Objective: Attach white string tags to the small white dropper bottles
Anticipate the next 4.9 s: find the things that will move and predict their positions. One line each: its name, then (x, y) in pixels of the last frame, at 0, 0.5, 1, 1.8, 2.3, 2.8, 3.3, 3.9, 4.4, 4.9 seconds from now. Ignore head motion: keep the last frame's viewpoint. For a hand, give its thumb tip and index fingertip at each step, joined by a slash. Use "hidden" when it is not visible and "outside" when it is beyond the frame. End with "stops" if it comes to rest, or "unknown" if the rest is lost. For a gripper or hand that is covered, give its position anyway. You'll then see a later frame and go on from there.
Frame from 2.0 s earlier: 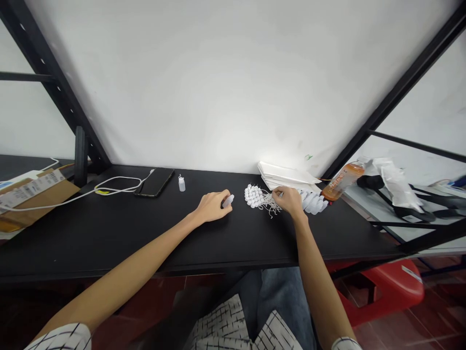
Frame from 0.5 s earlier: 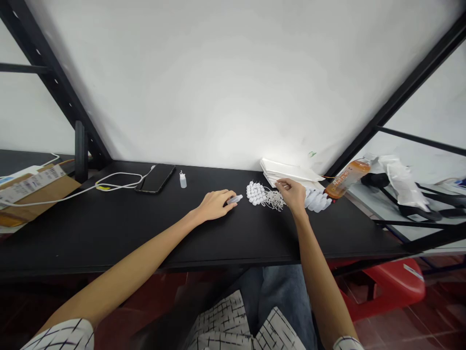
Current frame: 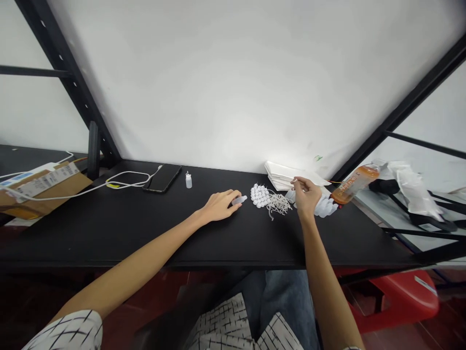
small white dropper bottle: (239, 200) (233, 195) (232, 197) (231, 197) (230, 198) (230, 194) (231, 194) (232, 193) (229, 191) (228, 194)
white string tag: (293, 181) (259, 175) (239, 191) (237, 195) stops
left hand: (239, 203)/(239, 199) (233, 199)/(234, 196) (231, 201)/(232, 200) (233, 199)/(234, 198) (231, 202)/(235, 195) (233, 197)/(235, 193) stops
right hand: (295, 180)/(293, 178) (259, 176)/(257, 176) (241, 192)/(236, 192) (236, 199)/(232, 197) (235, 200)/(231, 198) (236, 195)/(233, 196) (235, 194)/(235, 193) (236, 193)/(237, 192) (237, 193)/(237, 190) (236, 195)/(234, 193)

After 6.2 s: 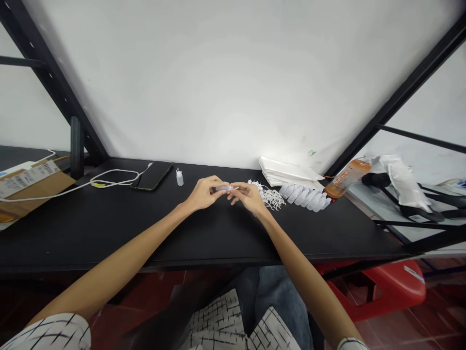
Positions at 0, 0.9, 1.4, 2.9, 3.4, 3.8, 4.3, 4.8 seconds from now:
small white dropper bottle: (223, 189) (218, 185) (218, 191) (216, 189) (217, 190) (218, 189) (221, 196) (224, 201)
white string tag: (231, 188) (217, 176) (217, 182) (219, 177) (221, 176) (224, 176) (226, 181) (230, 186)
white dropper cap: hidden hidden hidden hidden (255, 196) (244, 204) (235, 197) (230, 199)
left hand: (228, 189)/(231, 186) (223, 186)/(224, 189) (226, 192)/(218, 195) (221, 177)/(217, 183) (223, 181)/(220, 185) (223, 182)/(221, 186) (227, 185)/(224, 190) (230, 190)/(227, 195)
right hand: (229, 191)/(228, 187) (256, 177)/(253, 179) (259, 183)/(257, 185) (251, 193)/(257, 197) (255, 196)/(256, 199) (243, 201)/(244, 204) (233, 199)/(233, 197) (229, 202)/(229, 198)

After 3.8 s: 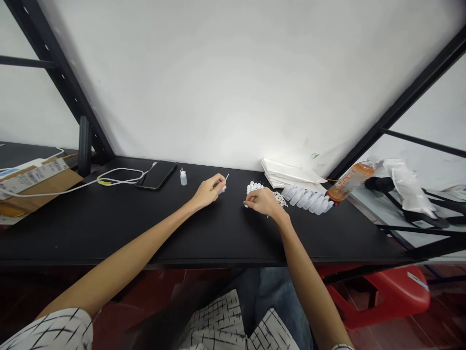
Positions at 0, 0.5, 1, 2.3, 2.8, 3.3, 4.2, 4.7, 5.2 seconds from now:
small white dropper bottle: (221, 190) (223, 197) (227, 202) stops
white string tag: (227, 177) (229, 182) (232, 187) (229, 185) (231, 186) (229, 183) (230, 182) (231, 185) (233, 185)
white dropper cap: (246, 205) (238, 198) (233, 200) stops
left hand: (226, 182)/(224, 186) (230, 186)/(226, 191) (233, 191)/(230, 196) stops
right hand: (246, 202)/(246, 205) (236, 199)/(236, 197) (232, 203)/(232, 199) (228, 198)/(230, 203) (230, 193)/(234, 206) (229, 198)/(229, 198) (229, 199)/(230, 198) (230, 198)/(231, 199) (229, 198)/(232, 204)

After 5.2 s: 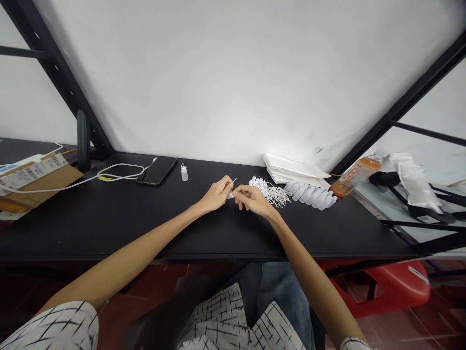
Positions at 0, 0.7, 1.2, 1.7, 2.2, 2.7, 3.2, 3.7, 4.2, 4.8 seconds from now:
right hand: (231, 194)/(234, 199) (230, 196)/(233, 200) (231, 194)/(236, 204) (229, 197)/(234, 203) (230, 196)/(232, 200) (229, 196)/(232, 200) (229, 196)/(234, 202) (241, 182)/(238, 184) (238, 185)/(237, 185) (239, 186)/(240, 184)

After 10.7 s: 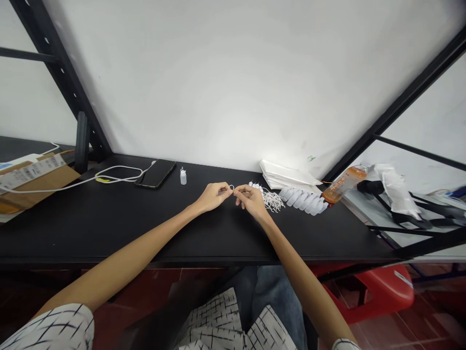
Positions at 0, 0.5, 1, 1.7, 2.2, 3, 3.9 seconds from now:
small white dropper bottle: (225, 193) (223, 193) (194, 181) (187, 178) stops
white string tag: (232, 186) (224, 183) (196, 170) (185, 168) stops
white dropper cap: (231, 191) (226, 188) (196, 175) (187, 173) stops
left hand: (234, 190)/(230, 196) (199, 155)/(198, 166) (176, 149)/(181, 160) (179, 155)/(184, 164) (176, 150)/(182, 161) (230, 192)/(223, 203) (229, 191)/(221, 202)
right hand: (232, 191)/(234, 193) (229, 185)/(230, 187) (199, 172)/(198, 174) (192, 170)/(188, 170) (193, 169)/(189, 169) (280, 178)/(281, 183) (287, 187)/(283, 185)

